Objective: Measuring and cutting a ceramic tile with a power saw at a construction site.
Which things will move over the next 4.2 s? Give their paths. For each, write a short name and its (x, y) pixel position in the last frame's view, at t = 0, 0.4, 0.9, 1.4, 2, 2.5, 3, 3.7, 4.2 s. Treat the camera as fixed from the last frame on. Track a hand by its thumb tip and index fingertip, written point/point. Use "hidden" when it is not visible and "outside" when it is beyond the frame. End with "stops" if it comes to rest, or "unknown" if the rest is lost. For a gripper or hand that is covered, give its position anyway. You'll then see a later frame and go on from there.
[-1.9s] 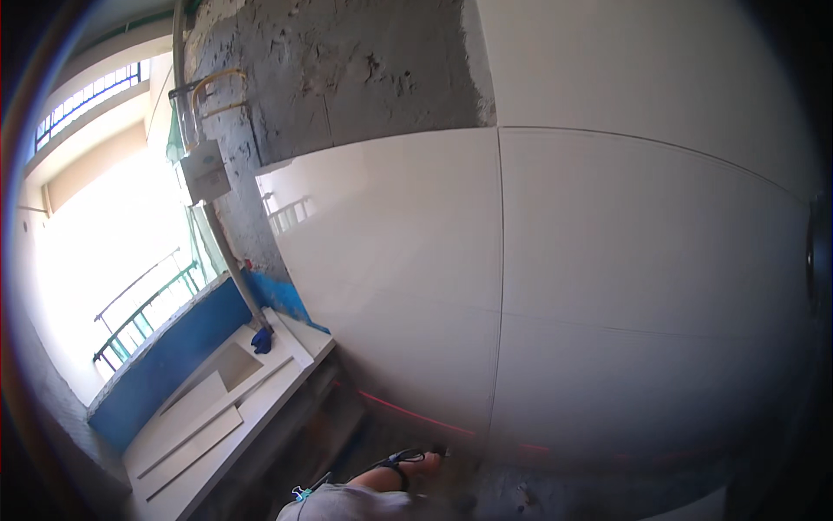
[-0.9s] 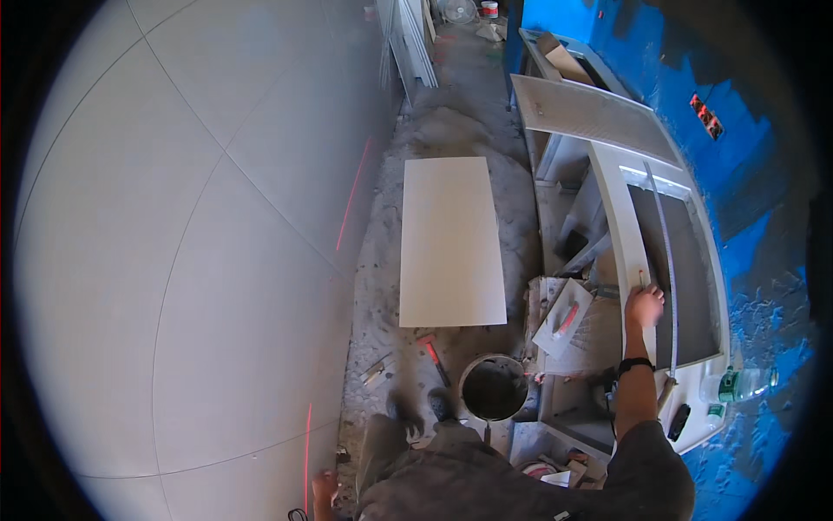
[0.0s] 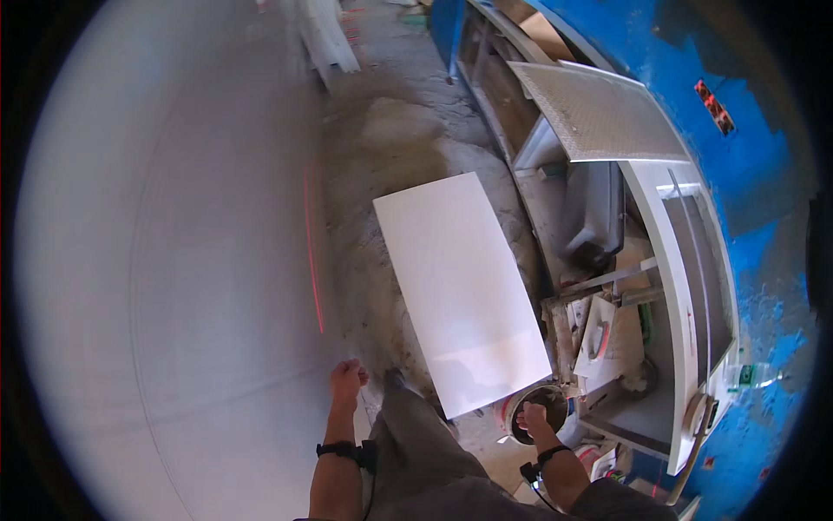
large white ceramic tile: (461, 292) (447, 286) (444, 282) (410, 207) (418, 107) (409, 36) (396, 13) outside outside
left hand: (356, 360)/(359, 363) (377, 229)/(370, 225) (380, 195)/(373, 205) (337, 125)/(333, 129) (395, 60)/(394, 64) (390, 16)/(389, 19) (389, 1)/(389, 3) outside outside
right hand: (524, 404)/(521, 409) (518, 407)/(503, 409) (537, 410)/(535, 415) (529, 381)/(540, 380) (492, 210)/(501, 221) (476, 68)/(482, 77) (453, 29)/(456, 35) (425, 5)/(425, 9) (401, 1)/(399, 5)

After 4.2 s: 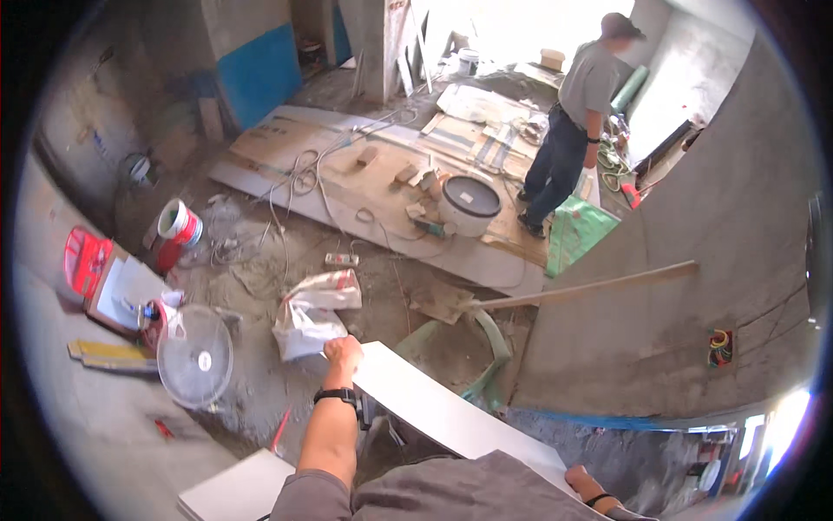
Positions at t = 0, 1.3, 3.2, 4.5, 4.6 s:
large white ceramic tile: (456, 419) (369, 167) (381, 160) (371, 168) (372, 168)
left hand: (343, 356)/(341, 356) (293, 135)/(286, 140) (336, 138)/(336, 143) (328, 137)/(328, 142) (328, 137)/(328, 142)
right hand: (553, 474)/(554, 477) (467, 213)/(464, 220) (400, 161)/(403, 161) (413, 191)/(413, 195) (412, 190)/(412, 194)

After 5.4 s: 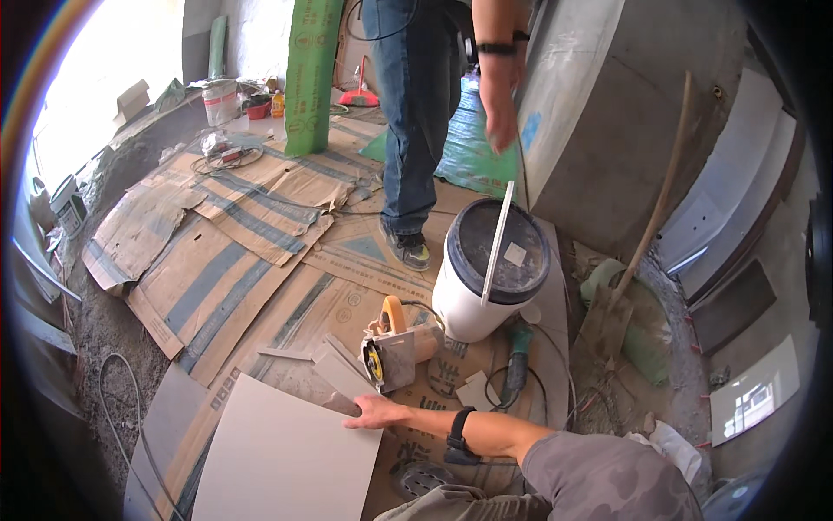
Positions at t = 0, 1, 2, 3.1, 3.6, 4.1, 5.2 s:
large white ceramic tile: (289, 462) (286, 496) (282, 469) (286, 500) outside outside (176, 502)
orange-handled power saw: (397, 349) (397, 349) (460, 338) (466, 328) stops
right hand: (345, 424)/(357, 407) (358, 398)/(362, 404) (464, 301)/(476, 295) (342, 397)/(348, 393) (311, 392)/(311, 383) (229, 447)/(213, 435) (219, 410)/(233, 398)

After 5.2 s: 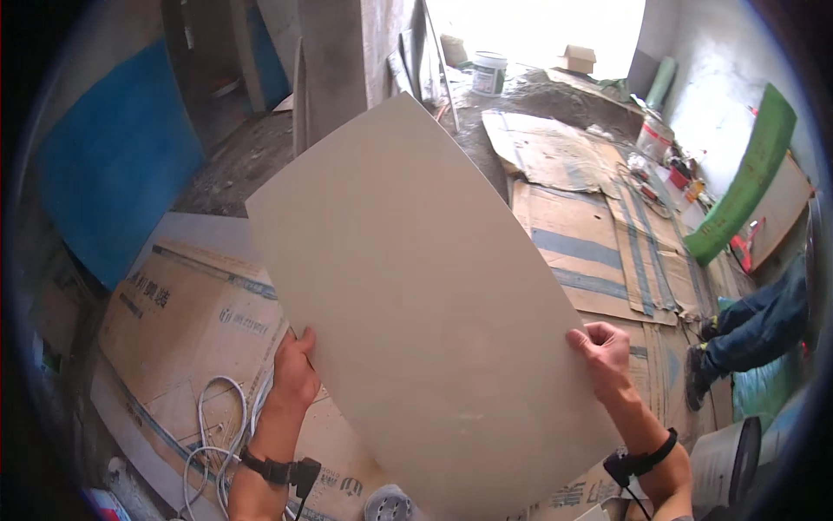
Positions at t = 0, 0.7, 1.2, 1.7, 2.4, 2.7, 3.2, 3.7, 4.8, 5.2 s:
large white ceramic tile: (436, 306) (484, 377) (477, 365) (460, 382) (426, 395) (418, 391) (416, 392) (419, 393) (423, 397) (433, 396)
orange-handled power saw: (652, 483) (652, 483) (652, 483) (652, 483) (652, 483) (652, 483) (652, 483) (652, 483) (632, 505) (638, 506)
reddish-brown brick: hidden hidden (544, 436) (544, 436) (544, 436) (544, 436) (539, 432) (518, 417) hidden hidden
left hand: (311, 323)/(319, 309) (400, 312)/(408, 319) (410, 247)/(402, 265) (427, 268)/(407, 284) (385, 308)/(377, 326) (382, 310)/(377, 327) (380, 311)/(374, 328) (388, 315)/(372, 330) (391, 329)/(371, 339) (389, 330)/(370, 343)
right hand: (570, 332)/(576, 337) (564, 435)/(563, 443) (520, 442)/(519, 450) (436, 486)/(424, 498) (417, 499)/(415, 512) (440, 497)/(442, 499) (520, 455)/(564, 436) (507, 436)/(508, 429) (668, 490)/(663, 497) (665, 505)/(664, 507)

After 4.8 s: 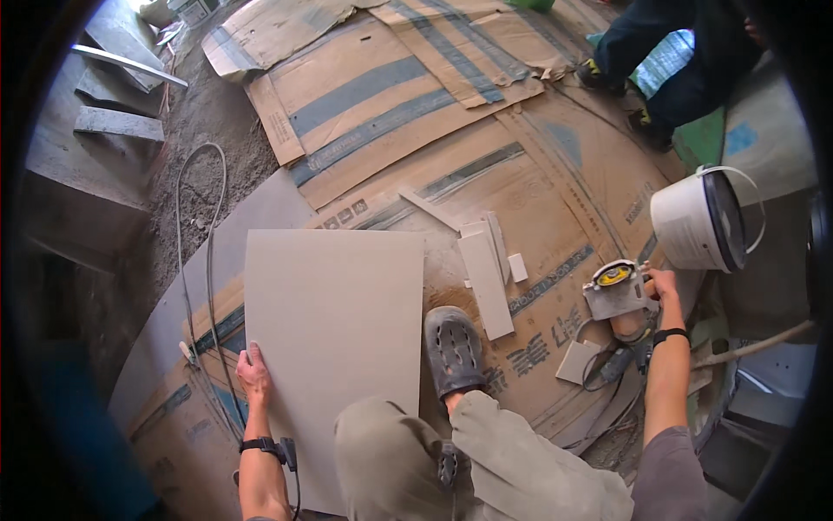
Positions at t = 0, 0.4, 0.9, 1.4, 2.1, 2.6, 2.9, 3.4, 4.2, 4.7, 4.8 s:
large white ceramic tile: (333, 358) (339, 350) (342, 345) (340, 346) (340, 348) (340, 348) (339, 348) (339, 349) (348, 345) (340, 340) (340, 340)
orange-handled power saw: (621, 294) (626, 306) (613, 322) (605, 328) (605, 327) (608, 327) (608, 327) (606, 328) (480, 229) (375, 214) (378, 214)
left hand: (254, 342)/(256, 358) (254, 344)/(257, 362) (255, 347)/(258, 363) (253, 349)/(257, 363) (253, 351)/(257, 362) (251, 351)/(257, 364) (250, 352)/(257, 364) (251, 352)/(257, 364) (265, 382)/(262, 388) stops
right hand: (650, 267)/(650, 274) (655, 297)/(656, 300) (641, 298)/(638, 307) (629, 312)/(630, 317) (631, 310)/(632, 313) (632, 309)/(632, 314) (632, 308)/(632, 315) (631, 309)/(629, 316) (511, 216)/(503, 211) (366, 205)/(374, 206) (368, 206)/(376, 207)

